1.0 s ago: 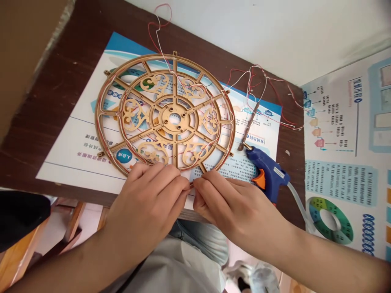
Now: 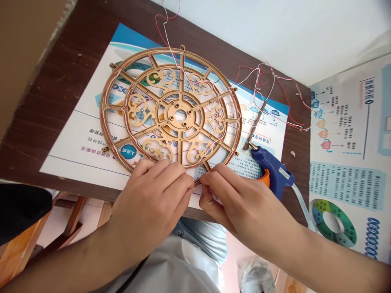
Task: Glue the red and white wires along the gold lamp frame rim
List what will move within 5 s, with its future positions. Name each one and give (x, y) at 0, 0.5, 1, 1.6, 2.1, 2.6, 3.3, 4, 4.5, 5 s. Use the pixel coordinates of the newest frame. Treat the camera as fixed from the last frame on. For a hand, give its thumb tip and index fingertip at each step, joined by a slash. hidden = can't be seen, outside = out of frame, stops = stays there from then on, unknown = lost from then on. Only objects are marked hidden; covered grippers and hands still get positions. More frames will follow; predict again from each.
gold round lamp frame with red and white wires: (180, 116) (181, 116) (182, 117) (185, 112) (189, 110) (196, 111) (196, 111) (193, 111) (190, 110) (189, 108)
left hand: (189, 181)/(188, 192) (190, 181)/(189, 192) (191, 186)/(191, 192) (199, 248)/(195, 257) (220, 209)/(208, 235) (217, 201)/(211, 208) (223, 199)/(195, 223) (218, 195)/(201, 216) (217, 194)/(195, 222) (219, 194)/(208, 209)
right hand: (207, 181)/(207, 199) (224, 191)/(234, 216) (206, 187)/(202, 186) (218, 191)/(209, 186) (246, 217)/(222, 203) (218, 202)/(224, 190) (217, 200)/(219, 189) (216, 196)/(217, 191) (214, 193)/(215, 189) (237, 186)/(238, 175)

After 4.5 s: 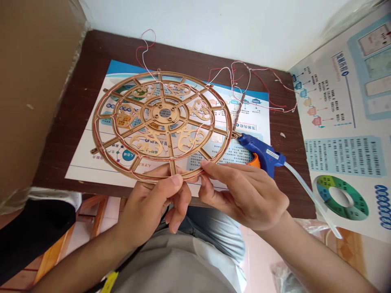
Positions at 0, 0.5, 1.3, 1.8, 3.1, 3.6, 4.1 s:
gold round lamp frame with red and white wires: (165, 113) (162, 112) (163, 111) (171, 118) (172, 124) stops
left hand: (193, 172)/(184, 199) (193, 170)/(193, 188) (182, 172)/(195, 178) (177, 180)/(182, 210) (187, 185)/(164, 219) (177, 183)/(160, 211) (180, 183)/(159, 211)
right hand: (199, 176)/(197, 170) (216, 167)/(200, 152) (202, 229)/(210, 242) (199, 193)/(214, 176) (200, 199)/(192, 181) (190, 197)/(190, 178) (203, 190)/(192, 179)

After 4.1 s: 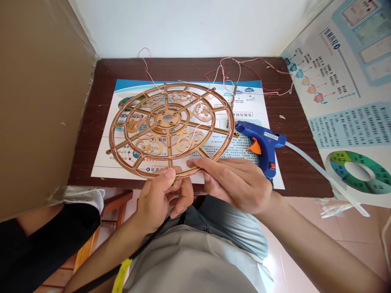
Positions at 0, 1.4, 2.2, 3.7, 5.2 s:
right hand: (202, 172)/(190, 162) (197, 172)/(189, 158) (196, 170)/(189, 160) (197, 171)/(186, 154) (191, 171)/(189, 174)

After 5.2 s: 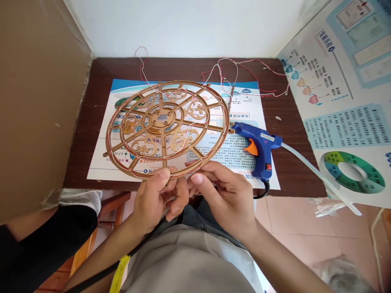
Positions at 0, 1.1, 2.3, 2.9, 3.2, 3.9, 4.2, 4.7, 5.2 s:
gold round lamp frame with red and white wires: (162, 119) (164, 119) (169, 117) (169, 117) (173, 117) (175, 116) (173, 117) (172, 118) (169, 118)
left hand: (173, 167)/(163, 194) (174, 168)/(165, 196) (179, 165)/(167, 192) (182, 167)/(169, 192) (183, 166)/(171, 196) (187, 166)/(167, 192) (184, 167)/(165, 193) (181, 167)/(161, 195) (178, 165)/(174, 196)
right hand: (189, 173)/(187, 176) (194, 171)/(194, 185) (198, 171)/(200, 178) (197, 169)/(197, 183) (200, 172)/(201, 185) (200, 171)/(204, 185) (207, 171)/(213, 184) (203, 227)/(197, 229) (205, 180)/(198, 173)

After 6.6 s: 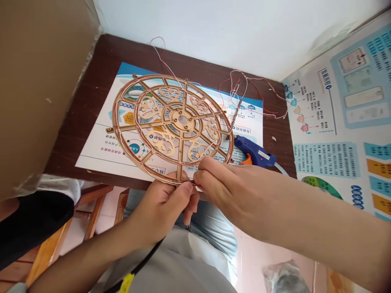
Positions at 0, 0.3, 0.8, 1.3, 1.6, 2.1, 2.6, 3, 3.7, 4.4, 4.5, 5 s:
left hand: (203, 182)/(193, 205) (202, 180)/(191, 203) (197, 181)/(189, 208) (196, 180)/(191, 206) (197, 180)/(193, 207) (197, 181)/(191, 206) (195, 180)/(190, 208) (196, 178)/(191, 208) (199, 178)/(188, 208) (192, 183)/(190, 210) (194, 183)/(190, 210) (195, 179)/(191, 207)
right hand: (207, 191)/(203, 192) (205, 187)/(204, 191) (198, 178)/(202, 182) (195, 185)/(202, 188) (197, 185)/(203, 184) (206, 177)/(205, 183) (203, 167)/(206, 175) (215, 220)/(218, 228) (201, 176)/(200, 163) (196, 173)/(201, 166) (197, 171)/(203, 166) (202, 177)/(203, 161)

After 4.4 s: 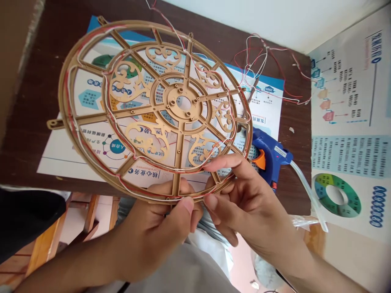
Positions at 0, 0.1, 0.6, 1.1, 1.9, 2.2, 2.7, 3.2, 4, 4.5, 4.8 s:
gold round lamp frame with red and white wires: (183, 103) (184, 101) (183, 104) (189, 104) (202, 108) (191, 105) (188, 103) (187, 104) (178, 105) stops
left hand: (192, 194)/(189, 227) (196, 196)/(190, 227) (196, 189)/(190, 223) (196, 183)/(185, 223) (222, 191)/(178, 217) (220, 188)/(179, 223) (203, 181)/(187, 226) (205, 186)/(199, 184) (195, 187)/(183, 181) (195, 183)/(189, 180) (195, 186)/(191, 184)
right hand: (200, 189)/(205, 173) (202, 191)/(209, 175) (207, 193)/(208, 165) (237, 236)/(243, 261) (212, 199)/(221, 188) (202, 193)/(203, 186) (217, 197)/(210, 185) (228, 199)/(233, 200) (203, 202)/(188, 196) (207, 205)/(186, 196) (193, 188)/(196, 194)

